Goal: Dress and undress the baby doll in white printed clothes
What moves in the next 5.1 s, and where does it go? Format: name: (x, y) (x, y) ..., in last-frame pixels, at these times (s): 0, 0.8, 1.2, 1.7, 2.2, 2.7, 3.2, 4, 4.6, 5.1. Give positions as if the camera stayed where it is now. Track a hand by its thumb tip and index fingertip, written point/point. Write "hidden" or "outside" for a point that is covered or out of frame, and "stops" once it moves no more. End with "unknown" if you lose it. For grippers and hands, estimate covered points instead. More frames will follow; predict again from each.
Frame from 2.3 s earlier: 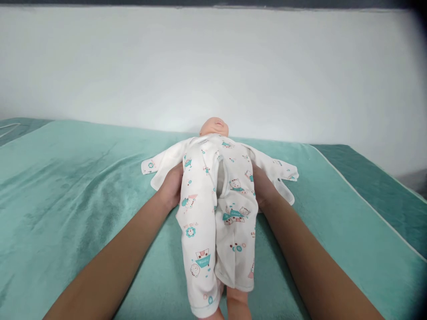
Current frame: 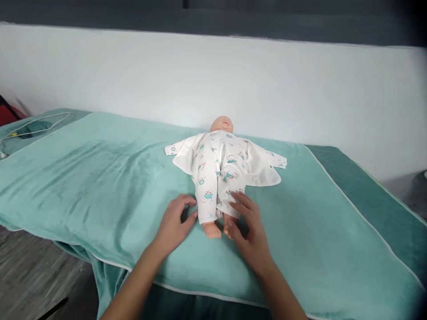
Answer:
white printed baby pants: (219, 175) (215, 177) (217, 177) (217, 178) (223, 175) (223, 175) (224, 183) (218, 180) (219, 186) (221, 185)
left hand: (194, 211)/(197, 205) (190, 223)/(194, 221) (185, 228)/(187, 225) (189, 212)/(190, 213) (229, 217)/(225, 212) (233, 212)/(228, 211) (233, 233)/(228, 238) (208, 234)/(208, 232) (192, 178)/(199, 171) (206, 178)/(213, 169)
right hand: (232, 220)/(230, 205) (221, 222)/(215, 219) (223, 234)/(218, 233) (239, 223)/(238, 212) (247, 208)/(246, 209) (248, 214)/(248, 215) (262, 236)/(261, 240) (230, 231)/(225, 233) (242, 187)/(235, 181) (234, 183)/(230, 180)

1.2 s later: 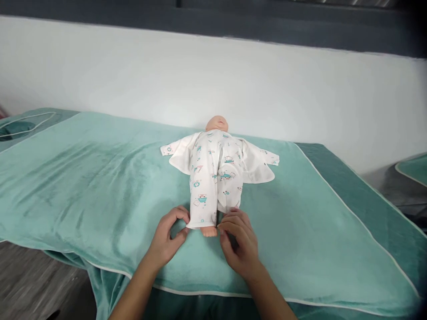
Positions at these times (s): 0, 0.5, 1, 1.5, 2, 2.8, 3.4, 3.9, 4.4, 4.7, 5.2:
white printed baby pants: (216, 176) (216, 176) (221, 174) (222, 173) (223, 181) (217, 179) (216, 184) (218, 183) (221, 180) (221, 184) (221, 184)
left hand: (186, 227)/(187, 225) (190, 212)/(191, 213) (228, 214)/(225, 209) (232, 209)/(227, 209) (233, 229)/(229, 235) (209, 232)/(209, 230) (190, 178)/(196, 170) (204, 177)/(210, 168) (204, 175)/(205, 173) (193, 171)/(195, 178) (182, 169)/(188, 169)
right hand: (224, 231)/(219, 231) (238, 219)/(237, 209) (245, 204)/(244, 206) (247, 210)/(247, 211) (262, 230)/(261, 234) (230, 227)/(226, 230) (239, 184)/(231, 179) (231, 181)/(227, 178) (229, 184)/(224, 179) (234, 183)/(232, 181) (262, 174)/(260, 172)

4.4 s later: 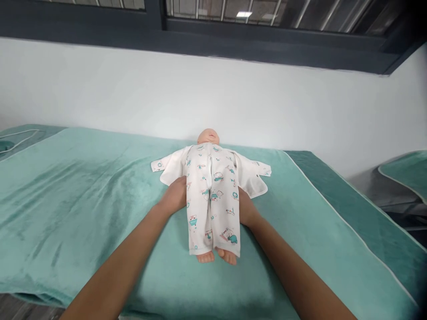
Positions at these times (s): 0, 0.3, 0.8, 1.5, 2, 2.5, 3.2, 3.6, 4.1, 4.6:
white printed baby shirt: (242, 169) (242, 169) (239, 172) (205, 168) (209, 168) (205, 161) (210, 175) stops
left hand: (196, 191)/(197, 189) (184, 188)/(186, 195) (172, 187)/(179, 185) (165, 178)/(161, 175) (162, 175)/(161, 178) (224, 163)/(224, 170) (208, 141)/(208, 144) (213, 140)/(213, 143) (212, 143)/(211, 143) (213, 145)/(210, 140)
right hand: (222, 200)/(216, 195) (227, 198)/(225, 196) (254, 187)/(252, 185) (223, 188)/(220, 185) (232, 188)/(233, 196) (210, 146)/(219, 150) (216, 140)/(215, 145) (218, 139)/(217, 143) (213, 144)/(213, 148) (211, 148)/(210, 150)

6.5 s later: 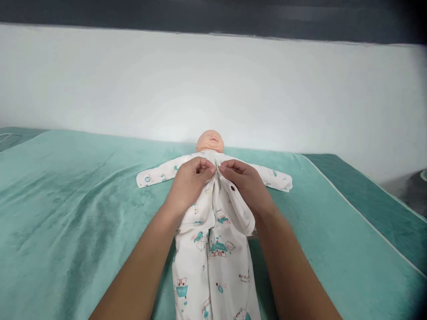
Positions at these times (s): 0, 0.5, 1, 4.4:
left hand: (217, 167)/(215, 170) (215, 169)/(213, 169) (218, 171)/(213, 168) (203, 168)/(201, 176)
right hand: (220, 166)/(221, 171) (218, 170)/(217, 170) (211, 180)/(215, 174) outside

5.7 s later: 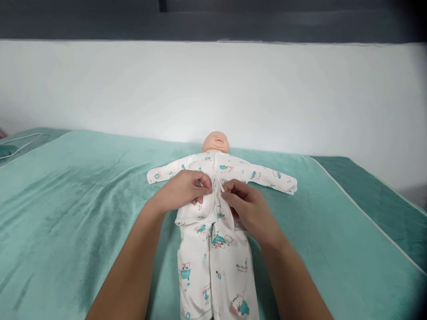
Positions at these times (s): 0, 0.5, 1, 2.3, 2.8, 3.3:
left hand: (212, 191)/(210, 194) (220, 186)/(218, 187) (220, 190)/(217, 190) (221, 193)/(216, 192) (213, 194)/(217, 192) (209, 195)/(216, 185)
right hand: (223, 193)/(228, 199) (220, 187)/(225, 198) (220, 188)/(223, 202) (223, 181)/(224, 192) stops

